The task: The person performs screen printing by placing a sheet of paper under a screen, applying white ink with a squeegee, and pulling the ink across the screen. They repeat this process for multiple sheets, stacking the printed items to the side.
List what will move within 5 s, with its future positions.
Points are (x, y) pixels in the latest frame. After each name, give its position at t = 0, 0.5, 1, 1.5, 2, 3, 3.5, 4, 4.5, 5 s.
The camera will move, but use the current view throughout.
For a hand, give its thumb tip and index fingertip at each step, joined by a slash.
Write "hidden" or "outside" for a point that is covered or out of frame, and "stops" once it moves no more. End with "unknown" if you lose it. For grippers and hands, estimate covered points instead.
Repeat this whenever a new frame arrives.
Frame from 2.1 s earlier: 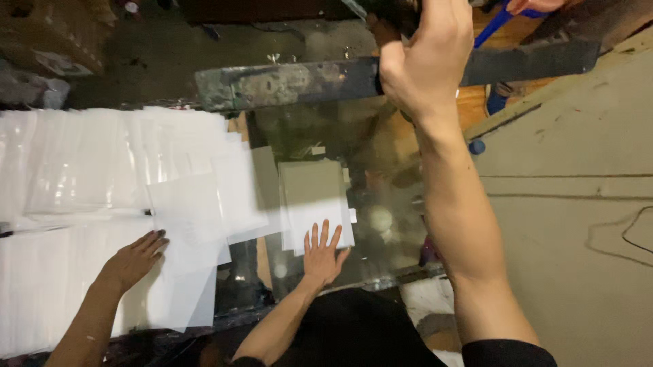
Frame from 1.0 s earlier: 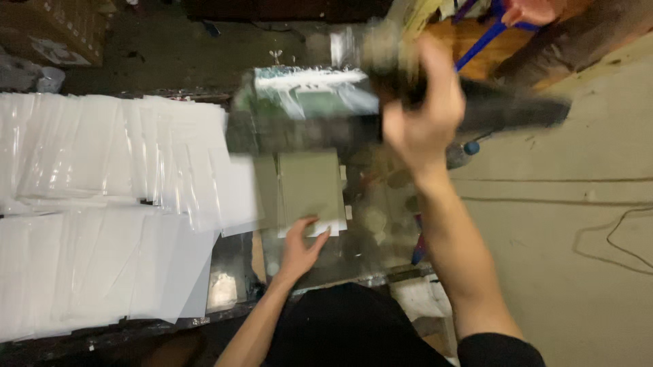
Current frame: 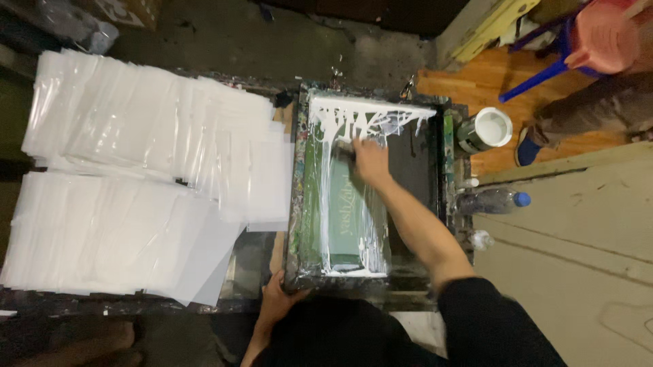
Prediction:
screen printing frame: (369, 192) (369, 185) (397, 180) (482, 141) (485, 117) (489, 119) (378, 190) (370, 192) stops
ink-stained squeegee: (353, 151) (346, 158) (406, 236) (510, 64) (510, 58) (508, 62) (358, 231) (337, 125) (350, 261) (349, 148)
translucent white sheet: hidden hidden hidden (347, 200) (216, 209) stops
left hand: (309, 287)/(297, 276) (310, 288)/(292, 277) (321, 261)/(301, 225) (315, 213)/(311, 213) (259, 226)/(248, 217) (341, 243)/(339, 222) (317, 289)/(306, 273) (315, 288)/(302, 269) stops
right hand: (358, 167)/(355, 147) (355, 162)/(351, 153) (411, 259)/(419, 225) (507, 115)/(541, 67) (513, 82)/(548, 61) (509, 74)/(541, 68) (372, 235)/(361, 225) (347, 131)/(333, 119) (369, 274)/(353, 254) (360, 156)/(350, 142)

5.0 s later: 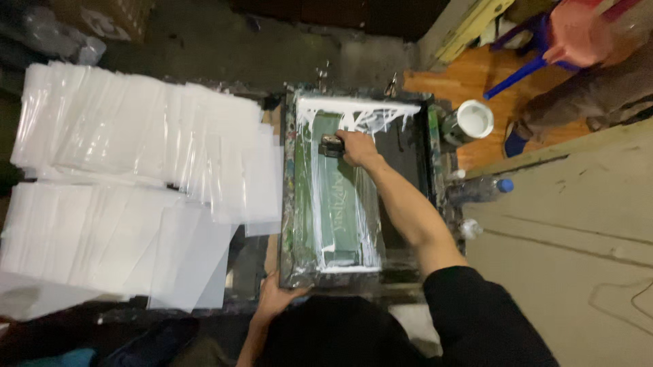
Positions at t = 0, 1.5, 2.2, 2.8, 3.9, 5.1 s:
screen printing frame: (359, 189) (436, 155) (442, 103) (460, 104) hidden (359, 187)
ink-stained squeegee: (337, 147) (453, 119) (480, 67) (472, 52) hidden (337, 219)
translucent white sheet: hidden (345, 217) (203, 253) (213, 254) hidden hidden
translucent white sheet: (263, 191) (263, 191) (263, 191) (332, 200) (344, 207) hidden
left hand: (306, 289)/(293, 273) (312, 205)/(298, 203) (257, 229)/(243, 213) (352, 252)/(350, 230) outside (300, 287)/(290, 273)
right hand: (348, 154)/(337, 141) (455, 137)/(473, 125) (488, 77)/(507, 74) (477, 63)/(499, 51) unknown

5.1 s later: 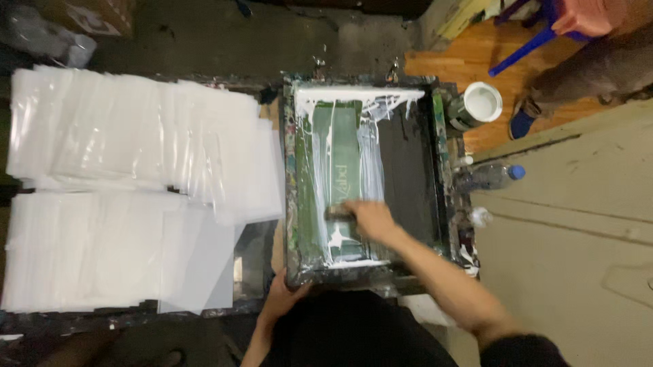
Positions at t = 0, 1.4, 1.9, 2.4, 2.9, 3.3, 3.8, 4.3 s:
screen printing frame: (365, 178) (391, 168) (473, 109) (473, 83) (470, 94) (472, 93) (475, 96) (414, 156)
ink-stained squeegee: (344, 213) (404, 231) (479, 34) (496, 27) (477, 37) (477, 33) (476, 34) (431, 175)
translucent white sheet: hidden hidden (329, 230) (173, 272) outside stops
translucent white sheet: hidden hidden hidden hidden (334, 195) (337, 196) (337, 194) (339, 219)
left hand: (309, 282)/(299, 268) (325, 259)/(293, 232) (282, 223)/(278, 226) (244, 213)/(233, 195) (359, 240)/(356, 216) (359, 240)/(354, 215) (360, 242)/(355, 216) (347, 255)/(334, 233)
right hand: (359, 216)/(344, 203) (406, 247)/(412, 218) (477, 76)/(520, 2) (494, 55)/(521, 8) (476, 70)/(503, 34) (474, 67)/(502, 29) (472, 62)/(505, 18) (434, 181)/(444, 166)

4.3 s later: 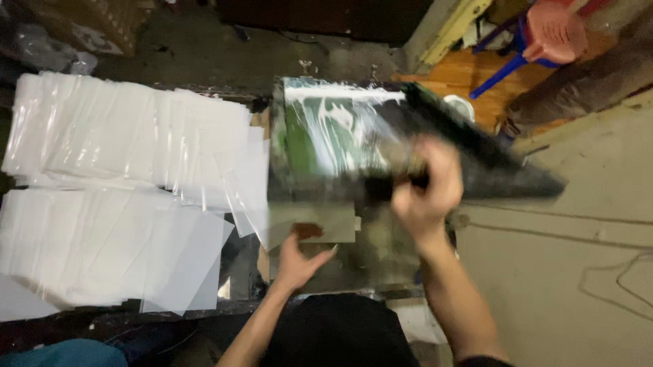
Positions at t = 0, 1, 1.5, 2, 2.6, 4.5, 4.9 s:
screen printing frame: (388, 143) (351, 178) (351, 187) (367, 176) (434, 97) (425, 62) (395, 139)
ink-stained squeegee: (403, 160) (331, 179) (326, 156) (371, 225) (424, 15) (439, 13) (402, 141)
translucent white sheet: (326, 219) hidden hidden hidden (324, 202) hidden hidden
translucent white sheet: (260, 199) (260, 199) (260, 199) (260, 199) (260, 199) (325, 198) hidden
left hand: (334, 253)/(322, 232) (301, 282)/(281, 282) (299, 282)/(286, 271) (302, 259)/(286, 241) (292, 214)/(287, 216) (347, 237)/(346, 227) (323, 251)/(317, 239)
right hand: (406, 166)/(413, 150) (342, 196)/(336, 175) (337, 159)/(329, 146) (384, 240)/(382, 213) (428, 57)/(452, 6) (419, 4)/(451, 12) (411, 163)/(417, 135)

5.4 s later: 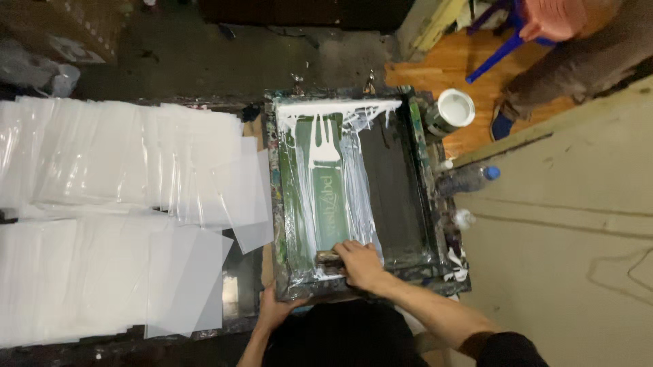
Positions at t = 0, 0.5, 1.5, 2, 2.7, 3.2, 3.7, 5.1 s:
screen printing frame: (349, 194) (351, 192) (354, 191) (359, 186) (441, 119) (443, 94) (428, 97) (350, 189)
ink-stained squeegee: (335, 257) (320, 146) (321, 149) (352, 257) (422, 39) (429, 37) (423, 34) (323, 170)
translucent white sheet: (248, 202) (248, 202) (248, 202) (248, 202) (248, 202) (273, 203) (325, 207) hidden
left hand: (308, 297)/(288, 278) (308, 297)/(290, 275) (307, 299)/(281, 297) (303, 292)/(274, 258) (271, 223)/(269, 225) (278, 236)/(270, 219) (344, 249)/(341, 230) (304, 295)/(290, 279)
right hand: (351, 271)/(336, 249) (333, 159)/(323, 139) (335, 157)/(327, 140) (370, 270)/(359, 249) (441, 88)/(463, 21) (435, 57)/(458, 44) (436, 62)/(457, 42) (332, 184)/(323, 168)

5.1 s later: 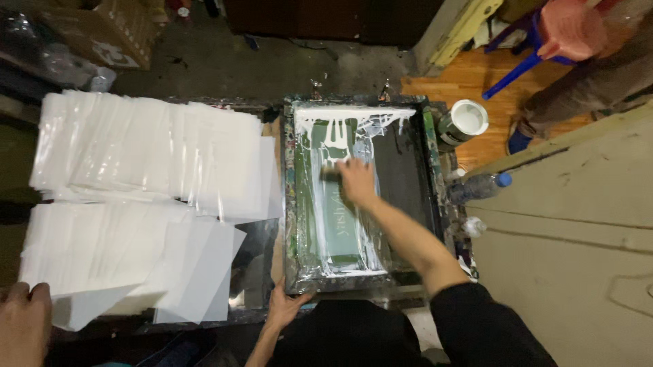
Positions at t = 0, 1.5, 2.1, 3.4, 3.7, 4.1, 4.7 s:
screen printing frame: (362, 194) (422, 118) (401, 64) (428, 108) (371, 191) (361, 198) (360, 192)
ink-stained squeegee: (337, 173) (452, 68) outside (448, 67) (355, 249) (361, 134) (331, 190)
translucent white sheet: hidden (335, 209) (183, 259) hidden hidden hidden hidden
left hand: (312, 294)/(299, 278) (316, 222)/(299, 214) (191, 236)/(164, 229) (347, 246)/(341, 227) (316, 286)/(282, 244) (314, 294)/(301, 280) (310, 298)/(288, 289)
right hand: (345, 187)/(337, 171) (457, 98)/(475, 34) (453, 46)/(453, 49) (438, 99)/(455, 62) (371, 249)/(364, 231) (363, 148)/(364, 131) (343, 197)/(335, 186)

